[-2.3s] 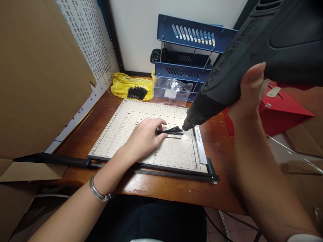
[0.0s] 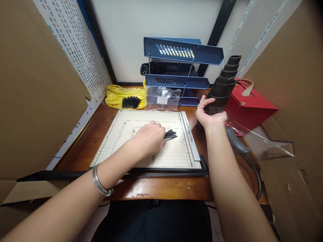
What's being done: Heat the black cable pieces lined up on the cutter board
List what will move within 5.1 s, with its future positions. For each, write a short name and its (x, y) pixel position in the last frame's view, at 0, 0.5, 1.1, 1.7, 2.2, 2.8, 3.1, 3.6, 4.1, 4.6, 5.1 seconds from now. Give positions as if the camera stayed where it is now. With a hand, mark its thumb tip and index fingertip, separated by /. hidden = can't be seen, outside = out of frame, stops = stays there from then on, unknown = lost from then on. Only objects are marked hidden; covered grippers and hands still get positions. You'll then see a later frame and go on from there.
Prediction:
dark gray heat gun: (220, 99) (226, 102) (224, 105) stops
bundle of black cable pieces: (169, 135) (172, 137) (162, 132) (164, 129) (168, 134) (167, 128) (178, 127) (174, 132) (170, 136) (171, 142) (169, 145)
left hand: (165, 140)/(162, 139) (165, 139)/(167, 142) (163, 135)/(162, 138) (167, 130)/(166, 133) (168, 138)/(169, 133) (170, 133)/(173, 131) (148, 126)/(153, 132) (152, 133)/(146, 121) (178, 138)/(179, 152) (174, 138)/(187, 144) (174, 142)/(185, 147)
right hand: (224, 108)/(208, 96) (226, 114)/(212, 98) (165, 134)/(168, 151) (165, 135)/(164, 133) (171, 141)/(168, 137) (168, 137)/(166, 129) (174, 132)/(171, 133) (170, 135)/(168, 137) (164, 145)/(157, 147) (168, 147)/(168, 166) (167, 149)/(164, 172)

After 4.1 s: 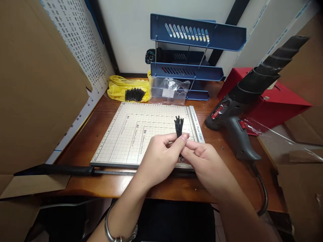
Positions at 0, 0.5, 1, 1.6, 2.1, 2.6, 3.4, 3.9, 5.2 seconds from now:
bundle of black cable pieces: (180, 133) (180, 140) (178, 144) (179, 149) (180, 150) (175, 172) (173, 155) (174, 149) (175, 146)
left hand: (189, 136)/(188, 151) (185, 136)/(199, 143) (185, 140)/(196, 146) (184, 142)/(198, 150) (182, 145)/(197, 154) (177, 197)/(163, 209) (173, 170)/(176, 166) (171, 164)/(173, 159) (169, 143)/(169, 147)
right hand: (173, 144)/(163, 145) (177, 146)/(177, 167) (177, 149)/(173, 175) (178, 152)/(174, 184) (178, 153)/(178, 184) (174, 172)/(161, 181) (179, 166)/(169, 175) (176, 155)/(182, 181) (183, 147)/(188, 153)

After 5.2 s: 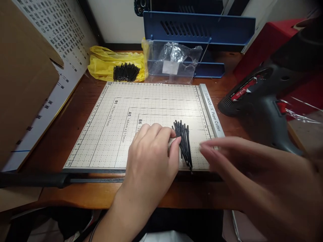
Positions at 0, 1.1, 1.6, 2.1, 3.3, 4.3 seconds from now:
left hand: (173, 138)/(174, 142) (176, 140)/(173, 143) (176, 142)/(173, 148) (185, 167)/(178, 163) (178, 142)/(172, 146) (181, 135)/(173, 140)
right hand: (198, 145)/(201, 150) (192, 145)/(194, 148) unknown

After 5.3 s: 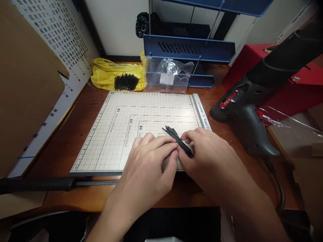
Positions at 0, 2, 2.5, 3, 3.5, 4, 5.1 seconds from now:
bundle of black cable pieces: (179, 142) (185, 70) (182, 74) (176, 78) (176, 80) (172, 79) (172, 79)
clear plastic bag with white label: (168, 75) (167, 75) (167, 78) (163, 76) (164, 76) (163, 73) (170, 67)
left hand: (172, 151)/(180, 152) (150, 75)/(143, 70) (148, 73)/(147, 75) (144, 73)/(145, 73) (143, 72)/(145, 72) (141, 70)/(142, 70) (145, 54)/(149, 52)
right hand: (185, 146)/(185, 148) (187, 79)/(194, 72) (189, 77)/(189, 73) (175, 82)/(175, 88) (170, 81)/(177, 84) (173, 73)/(178, 81) (179, 77)/(179, 83)

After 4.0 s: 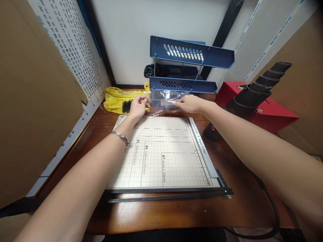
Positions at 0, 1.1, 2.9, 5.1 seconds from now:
bundle of black cable pieces: hidden hidden (128, 97) (176, 141)
left hand: (147, 99)/(148, 99) (151, 89)/(154, 88) (131, 97)/(127, 100) (176, 148)/(171, 151)
right hand: (172, 103)/(176, 107) (177, 105)/(177, 108) (200, 127)/(200, 134) (200, 186)/(185, 175)

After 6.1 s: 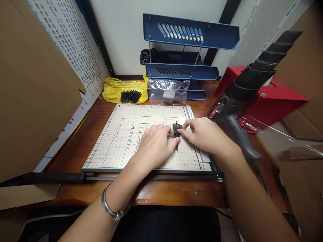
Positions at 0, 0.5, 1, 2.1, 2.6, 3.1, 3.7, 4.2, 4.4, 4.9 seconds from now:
small bunch of black cable pieces: hidden hidden hidden hidden hidden hidden hidden (181, 130) (180, 130) (159, 105)
left hand: (178, 139)/(172, 140) (176, 139)/(173, 141) (179, 134)/(170, 142) (175, 135)/(169, 142) (178, 138)/(174, 134) (175, 138)/(175, 138) (173, 133)/(174, 136) (174, 131)/(176, 135) (173, 130)/(174, 135) (152, 108)/(152, 107)
right hand: (180, 130)/(183, 133) (181, 133)/(183, 138) (183, 130)/(185, 135) (184, 134)/(187, 138) (191, 127)/(188, 131) (192, 133)/(188, 137) (193, 130)/(190, 131) (191, 123)/(191, 130) (189, 124)/(189, 128) (189, 117)/(192, 127)

